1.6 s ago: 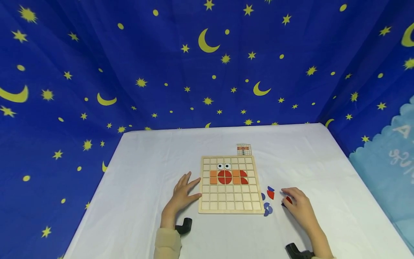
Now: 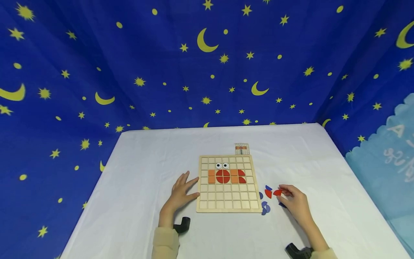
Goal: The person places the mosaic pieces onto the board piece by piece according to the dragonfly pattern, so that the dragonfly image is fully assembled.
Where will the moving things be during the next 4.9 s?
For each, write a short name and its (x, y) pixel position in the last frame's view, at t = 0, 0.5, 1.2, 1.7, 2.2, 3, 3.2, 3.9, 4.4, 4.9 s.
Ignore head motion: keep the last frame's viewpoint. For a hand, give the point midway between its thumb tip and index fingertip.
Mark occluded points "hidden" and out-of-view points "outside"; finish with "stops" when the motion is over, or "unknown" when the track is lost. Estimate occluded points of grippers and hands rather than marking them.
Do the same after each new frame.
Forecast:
red quarter-circle tile: (278, 193) (274, 188) (228, 173) (209, 172) (205, 173) stops
right hand: (277, 192) (272, 188) (226, 172) (207, 170) (202, 172) (204, 172) (208, 172) (239, 174) (269, 181) (267, 192)

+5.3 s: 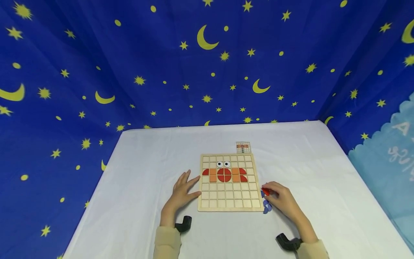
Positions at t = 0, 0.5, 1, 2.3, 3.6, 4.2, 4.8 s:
red quarter-circle tile: (266, 191) (267, 190) (269, 190) (270, 194) (227, 179) (208, 178) (205, 179)
right hand: (262, 192) (264, 190) (267, 190) (269, 196) (225, 178) (206, 177) (203, 179)

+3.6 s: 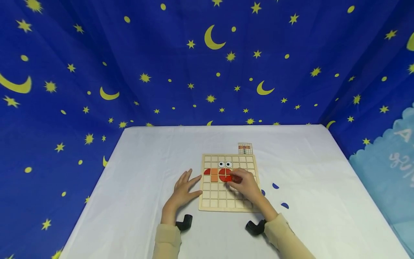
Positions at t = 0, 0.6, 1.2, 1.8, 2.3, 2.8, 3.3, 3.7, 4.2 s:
red quarter-circle tile: (228, 179) (210, 178) stops
right hand: (227, 178) (207, 176) (205, 179) (213, 176) (241, 178) (256, 182) (262, 190) (261, 192) (260, 193)

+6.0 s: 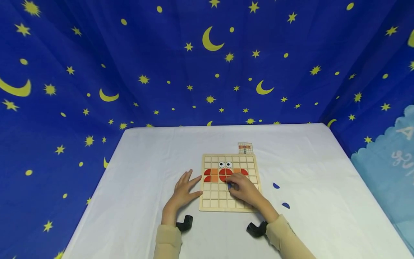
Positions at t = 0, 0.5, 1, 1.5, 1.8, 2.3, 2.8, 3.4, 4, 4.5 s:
blue semicircle tile: (276, 186) (276, 186) (276, 186) (276, 186) (270, 188) (268, 189) (268, 189) (263, 188) (247, 188) (225, 186)
right hand: (225, 185) (224, 185) (246, 181) (269, 183) (264, 185) (265, 187) (265, 188) (260, 187) (243, 188) (221, 186)

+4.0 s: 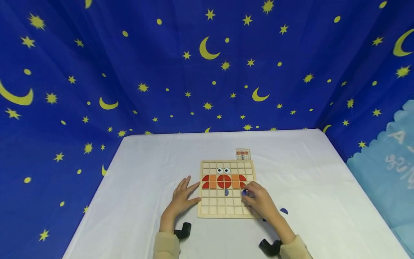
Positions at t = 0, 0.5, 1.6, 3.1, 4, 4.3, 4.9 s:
blue semicircle tile: (245, 193) (223, 191) stops
blue semicircle tile: (270, 214) (270, 214) (270, 214) (270, 214) (271, 213) (271, 212) (256, 203)
right hand: (241, 193) (219, 191) (219, 192) (265, 214) (267, 213) (267, 212) (251, 204)

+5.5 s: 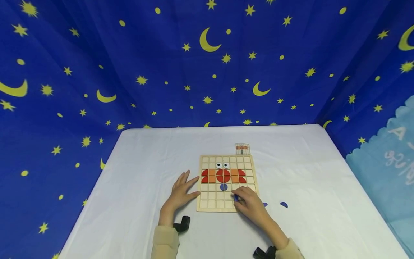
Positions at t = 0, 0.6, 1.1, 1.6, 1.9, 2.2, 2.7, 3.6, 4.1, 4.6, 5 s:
blue semicircle tile: (236, 198) (229, 196) stops
right hand: (231, 197) (225, 196) (225, 197) (224, 197) (222, 197) (222, 198) (255, 197) (261, 205) (264, 203) (265, 204) (258, 199)

